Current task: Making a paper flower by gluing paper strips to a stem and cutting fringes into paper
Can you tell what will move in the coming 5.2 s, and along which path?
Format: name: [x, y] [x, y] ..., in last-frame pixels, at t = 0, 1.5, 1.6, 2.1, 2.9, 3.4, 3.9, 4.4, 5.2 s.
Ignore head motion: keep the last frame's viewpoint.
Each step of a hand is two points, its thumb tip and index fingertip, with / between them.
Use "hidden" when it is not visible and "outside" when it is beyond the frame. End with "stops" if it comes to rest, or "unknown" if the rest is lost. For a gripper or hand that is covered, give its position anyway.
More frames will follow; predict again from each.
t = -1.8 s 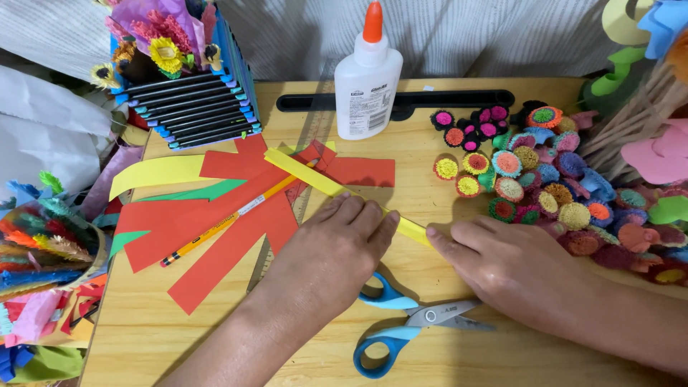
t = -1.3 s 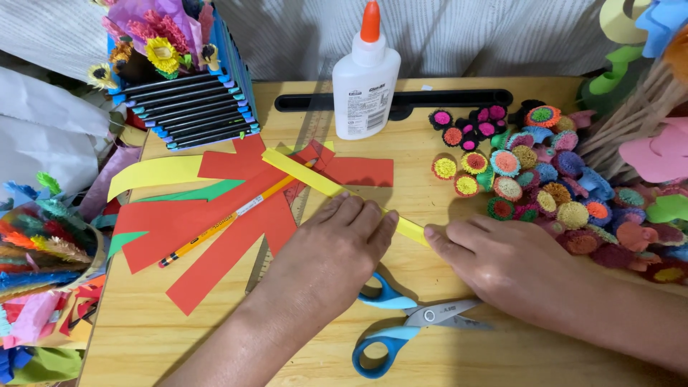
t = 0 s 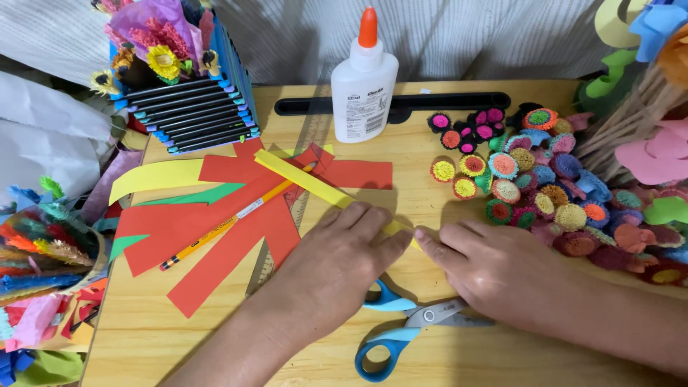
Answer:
folded yellow paper strip: [393, 227] [402, 231] [402, 231] [354, 204] [352, 203] [353, 203] [347, 199] [392, 228] [416, 132]
left hand: [363, 262]/[408, 229] [356, 257]/[391, 231] [354, 256]/[387, 232] [371, 252]/[396, 228] [366, 257]/[398, 227] [357, 260]/[390, 242] [361, 250]/[384, 244] [366, 221]/[374, 222] [392, 231]/[397, 204]
right hand: [447, 254]/[419, 231] [461, 261]/[430, 235] [460, 261]/[428, 236] [441, 257]/[416, 230] [458, 261]/[430, 233] [457, 261]/[428, 234] [454, 260]/[427, 234] [449, 256]/[424, 235] [453, 244]/[442, 224]

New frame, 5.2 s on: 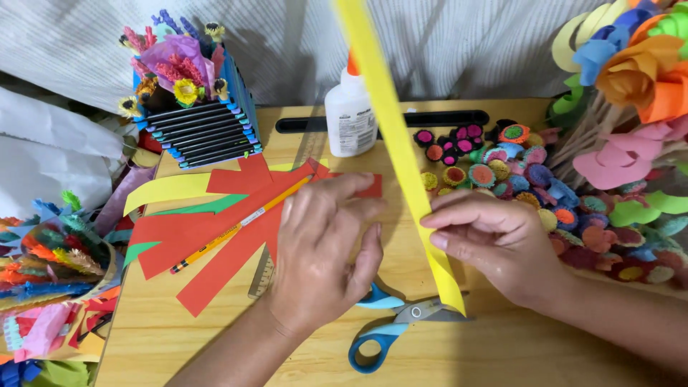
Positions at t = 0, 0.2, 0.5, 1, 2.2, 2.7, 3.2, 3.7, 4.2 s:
folded yellow paper strip: [400, 145] [419, 133] [427, 136] [414, 139] [454, 126] [445, 129] [444, 133] stops
left hand: [377, 227]/[381, 204] [407, 229]/[414, 212] [422, 225]/[427, 218] [414, 223]/[416, 223] [432, 259]/[434, 268] [435, 261]/[429, 276] [432, 263]/[424, 284] [432, 261]/[423, 283] [429, 268]/[420, 287]
right hand: [435, 244]/[425, 226] [441, 235]/[431, 217] [442, 237]/[435, 216] [441, 238]/[435, 220] [440, 249]/[443, 188] stops

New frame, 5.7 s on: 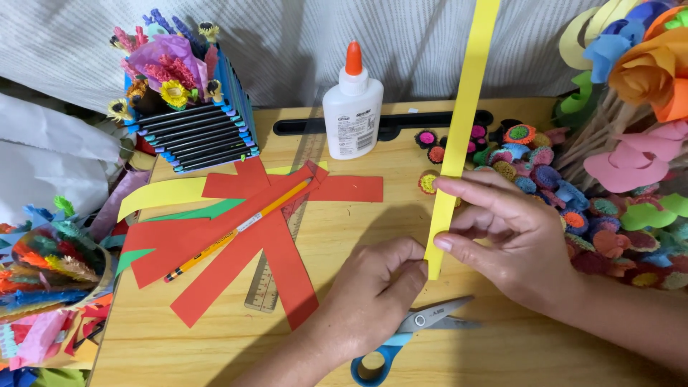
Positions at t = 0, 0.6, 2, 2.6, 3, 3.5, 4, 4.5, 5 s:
folded yellow paper strip: [462, 124] [462, 124] [459, 125] [461, 125] [471, 117] [558, 187] [592, 244] [588, 236] [621, 201]
left hand: [424, 264]/[418, 285] [421, 268]/[423, 284] [436, 275]/[436, 280] [444, 286]/[440, 275] [438, 269]/[436, 273] [388, 232]/[393, 241] [397, 257]/[398, 272] [401, 310]/[401, 283] [386, 299]/[383, 302]
right hand: [439, 244]/[438, 183] [439, 250]/[440, 180] [434, 260]/[438, 178] [430, 262]/[437, 175] [437, 246]/[443, 173] [445, 267]/[462, 253] [423, 254]/[414, 235] [438, 214]/[431, 203] [497, 171]/[490, 159]

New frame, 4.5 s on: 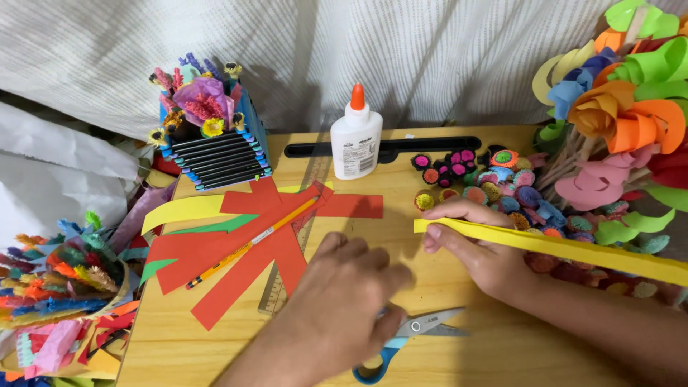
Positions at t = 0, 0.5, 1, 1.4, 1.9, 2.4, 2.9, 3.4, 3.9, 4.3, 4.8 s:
folded yellow paper strip: [559, 247] [586, 217] [620, 206] [601, 221] [592, 232] [596, 242] [599, 233] [589, 215] [571, 209] stops
blue-handled scissors: [406, 329] [406, 329] [400, 323] [395, 236] [403, 239] [437, 238] [436, 241] [421, 235] stops
left hand: [400, 315]/[399, 290] [386, 305]/[384, 308] [366, 322]/[370, 312] [377, 282]/[399, 237] [421, 280]/[416, 235] [453, 280]/[456, 222] [437, 279]/[441, 217] [430, 277]/[432, 228] [416, 278]/[418, 244] [416, 278]/[420, 244] [423, 281]/[425, 231]
right hand: [431, 229]/[425, 219] [481, 191]/[476, 181] [514, 172]/[512, 163] [485, 187]/[480, 171] [465, 201]/[456, 186] [467, 205]/[461, 190] [465, 207]/[466, 191] [446, 200]/[450, 186] stops

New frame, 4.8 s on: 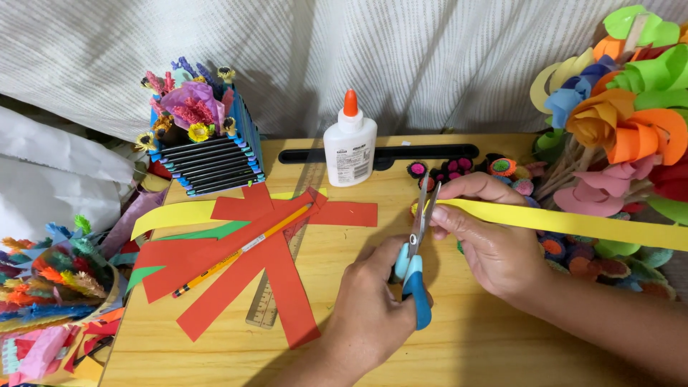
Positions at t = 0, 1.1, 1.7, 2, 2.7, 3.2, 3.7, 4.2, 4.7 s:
left hand: [417, 295]/[420, 243] [421, 299]/[421, 258] [425, 299]/[422, 261] [419, 293]/[410, 281] [421, 301]/[415, 275] [421, 304]/[410, 287] stops

